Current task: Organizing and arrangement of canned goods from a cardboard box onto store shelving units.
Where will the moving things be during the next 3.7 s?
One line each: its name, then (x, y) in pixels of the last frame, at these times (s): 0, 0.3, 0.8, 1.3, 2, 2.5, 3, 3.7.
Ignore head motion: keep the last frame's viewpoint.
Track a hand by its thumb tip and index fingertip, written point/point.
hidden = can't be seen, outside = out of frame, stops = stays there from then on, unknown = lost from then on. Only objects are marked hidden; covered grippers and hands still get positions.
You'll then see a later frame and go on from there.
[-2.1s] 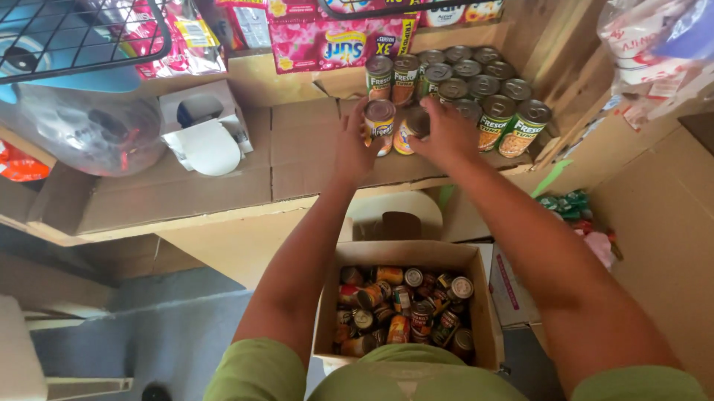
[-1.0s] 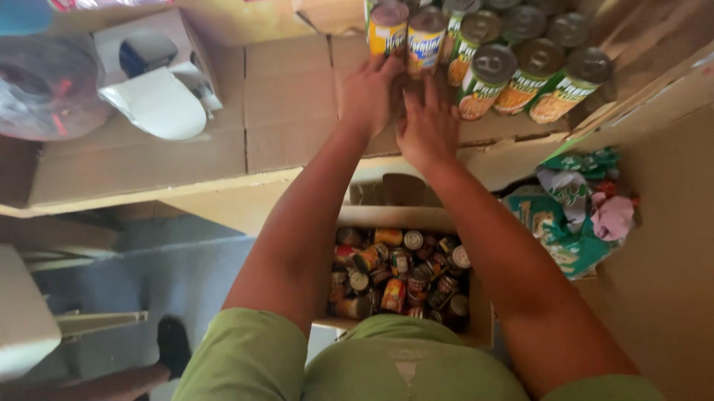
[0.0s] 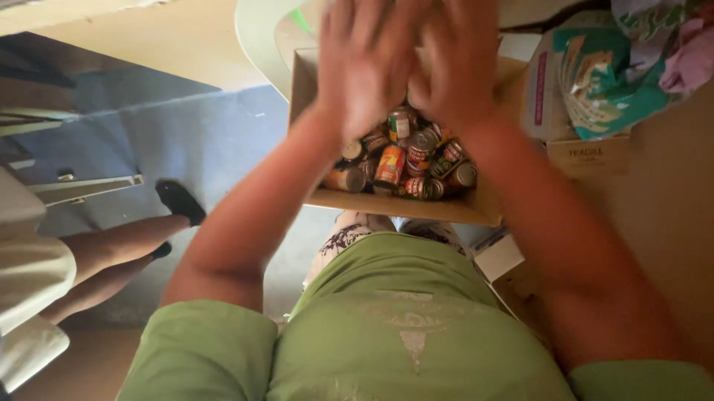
yellow Argentina can: (346, 179) (346, 179) (399, 152) (453, 138) (447, 124) outside outside outside
yellow Argentina can: (387, 93) (387, 93) (387, 93) (381, 71) (389, 103) (379, 8) outside outside
left hand: (404, 51)/(408, 16) (373, 117)/(363, 83) (398, 148)/(390, 126) (394, 69)/(359, 54) (376, 101)/(363, 100) (326, 26)/(372, 6) outside outside

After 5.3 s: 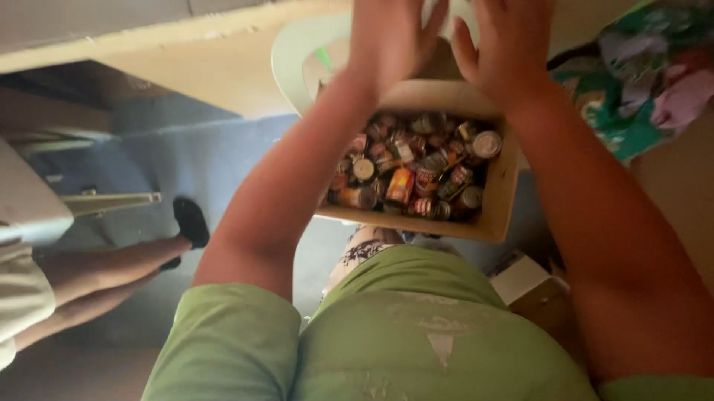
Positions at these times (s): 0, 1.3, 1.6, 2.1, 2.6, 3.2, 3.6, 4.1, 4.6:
yellow Argentina can: hidden (353, 121) (354, 116) hidden hidden hidden (427, 152) (440, 183) (437, 194)
yellow Argentina can: (356, 197) (356, 197) (356, 197) (356, 197) (356, 197) (356, 197) (354, 197) (352, 197) (371, 204)

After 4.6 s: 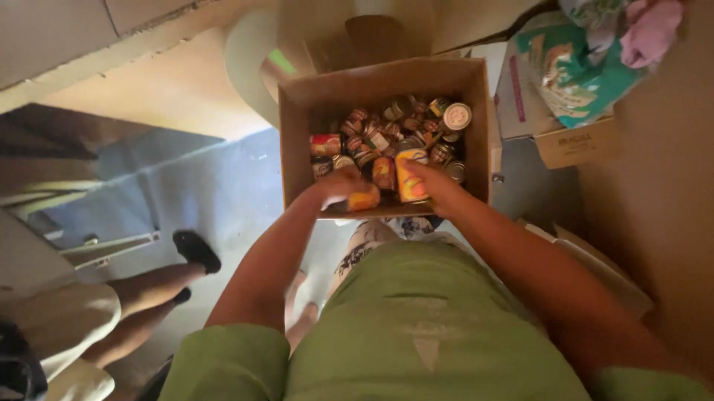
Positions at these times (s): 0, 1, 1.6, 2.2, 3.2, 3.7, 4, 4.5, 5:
yellow Argentina can: (413, 175) outside outside outside outside hidden hidden hidden hidden
yellow Argentina can: (357, 198) outside outside outside outside hidden hidden hidden hidden
left hand: (367, 181)/(363, 180) outside outside outside outside (349, 13)/outside (339, 158)/(336, 139) (342, 135)/(347, 120) (336, 155)/(334, 143)
right hand: (408, 161)/(403, 167) outside outside outside outside unknown

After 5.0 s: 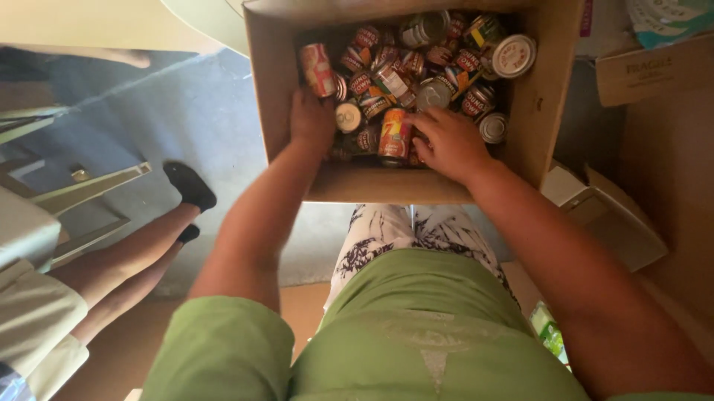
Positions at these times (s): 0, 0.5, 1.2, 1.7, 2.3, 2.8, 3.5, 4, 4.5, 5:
yellow and blue Argentina can: hidden hidden (453, 138) (443, 142) (445, 126) (447, 126) (405, 43) outside outside hidden
orange-red labeled can: (395, 135) (395, 135) (395, 135) (395, 135) (385, 132) (382, 120) (292, 75) outside outside outside
red Young's Town can with green stripe: (512, 57) (512, 57) (503, 47) (414, 46) stops
left hand: (325, 114)/(322, 99) (329, 126)/(332, 108) (502, 63)/(500, 21) (408, 100)/(378, 73) (372, 124)/(363, 106) (385, 124)/(359, 92) (312, 88)/(223, 4) unknown
right hand: (416, 143)/(407, 119) (414, 146)/(410, 122) (441, 166)/(459, 134) (434, 167)/(454, 137) (432, 149)/(446, 123) (429, 137)/(436, 114) (380, 75)/(394, 9) outside unknown

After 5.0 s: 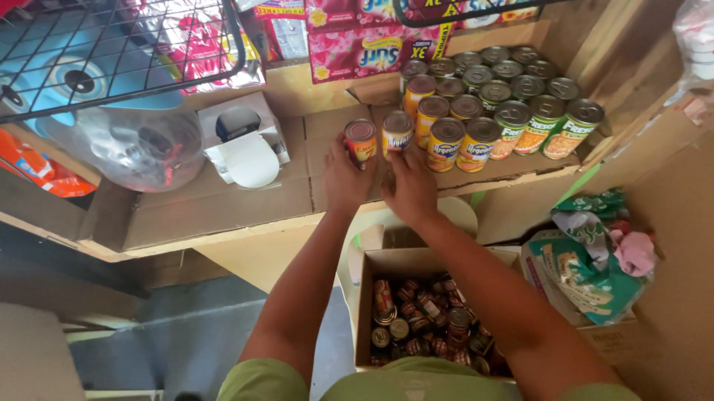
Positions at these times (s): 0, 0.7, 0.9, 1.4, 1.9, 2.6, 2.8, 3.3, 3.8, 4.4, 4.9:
yellow and blue Argentina can: (397, 134) (394, 104) stops
orange-red labeled can: (360, 143) (374, 131) (390, 123) (397, 135) stops
red and orange labeled can: (383, 296) (383, 296) (383, 296) (383, 296) (383, 296) (391, 288) (446, 317) (469, 334) (455, 276) (417, 193) hidden
left hand: (373, 157)/(344, 131) (382, 151)/(361, 129) (391, 146)/(378, 123) (393, 152)/(381, 133) (421, 296)/(418, 277) (404, 304)/(402, 291) (450, 339)/(453, 327) (472, 336)/(458, 306) (462, 296)/(440, 271) (419, 198)/(417, 171) (406, 194)/(397, 196)
right hand: (385, 178)/(389, 152) (388, 158)/(389, 145) (388, 165)/(389, 155) (389, 181)/(394, 179) (462, 319)/(459, 306) (454, 344)/(452, 337) (460, 318)/(452, 312) (484, 303)/(458, 303) (480, 262)/(472, 250) (418, 246)/(424, 217) (418, 261)/(418, 221)

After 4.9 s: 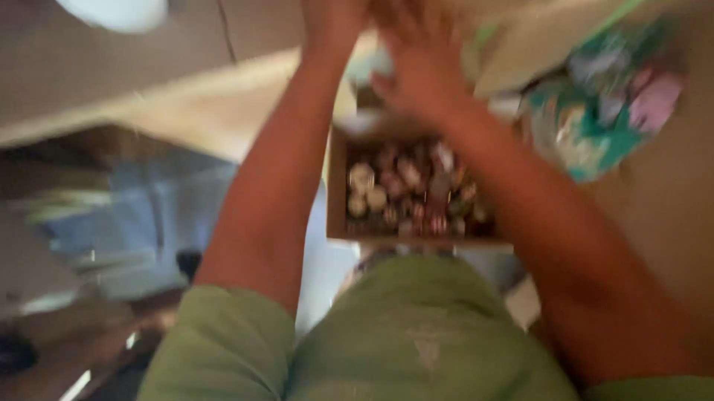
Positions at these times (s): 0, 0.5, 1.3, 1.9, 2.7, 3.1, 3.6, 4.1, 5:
red Young's Town sardines can: hidden hidden (425, 158) (433, 161) (416, 134) (378, 82) outside outside outside
red Young's Town can with green stripe: (435, 123) (435, 123) (435, 123) (424, 114) (367, 133) (290, 134) outside outside outside
right hand: (378, 83)/(378, 20) (422, 128)/(423, 106) (422, 173)/(433, 137) (425, 168)/(447, 150) (428, 122)/(411, 110) (393, 64)/(358, 54) (197, 2)/outside outside outside

